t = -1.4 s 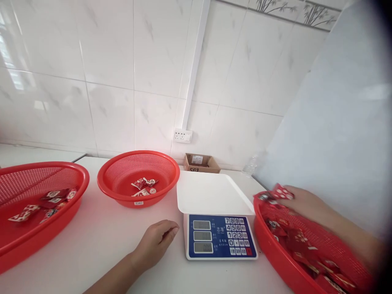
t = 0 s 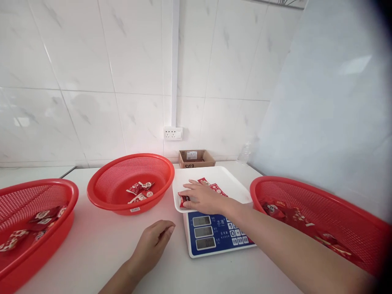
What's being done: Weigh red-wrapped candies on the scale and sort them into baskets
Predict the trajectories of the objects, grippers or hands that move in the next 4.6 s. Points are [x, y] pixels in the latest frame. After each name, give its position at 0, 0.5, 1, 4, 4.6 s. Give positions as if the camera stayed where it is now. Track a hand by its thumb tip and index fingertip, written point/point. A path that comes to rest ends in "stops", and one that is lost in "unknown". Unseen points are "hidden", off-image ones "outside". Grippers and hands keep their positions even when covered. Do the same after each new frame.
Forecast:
handful of red-wrapped candies: [201, 193] [210, 190] stops
red-wrapped candy: hidden hidden [297, 221] [222, 193] [222, 193]
left hand: [172, 227]/[176, 231] [174, 230]/[176, 231] [174, 230]/[173, 227] [177, 231]/[176, 229] [179, 231]/[181, 234]

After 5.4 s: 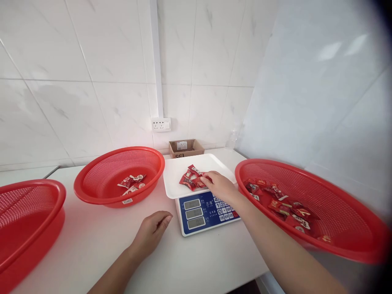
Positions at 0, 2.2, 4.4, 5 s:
small bunch of red and orange candies: hidden hidden [265, 194] [211, 165]
right hand: [202, 176]/[202, 179] [269, 202]/[262, 195] [266, 200]/[268, 201] [212, 167]/[211, 168]

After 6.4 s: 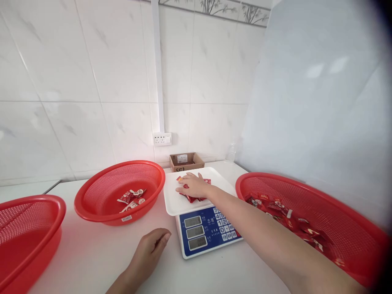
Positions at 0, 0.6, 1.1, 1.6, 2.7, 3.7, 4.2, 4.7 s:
right hand: [177, 188]/[178, 184] [228, 234]/[224, 234] [226, 261]/[227, 272] [225, 264]/[224, 272] [284, 218]/[288, 222] [308, 212]/[296, 206] [313, 224]/[308, 221] [299, 220]/[297, 219]

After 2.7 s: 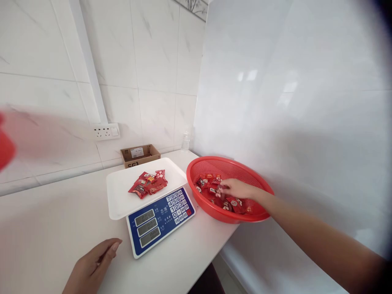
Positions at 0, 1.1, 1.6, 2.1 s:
right hand: [219, 190]/[221, 193] [234, 182]/[227, 178] [236, 189]/[234, 187] [230, 189]/[229, 188]

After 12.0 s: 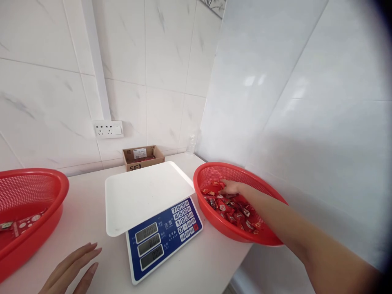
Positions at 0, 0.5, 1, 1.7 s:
handful of red and white wrapped candies: hidden hidden [224, 176] [153, 187]

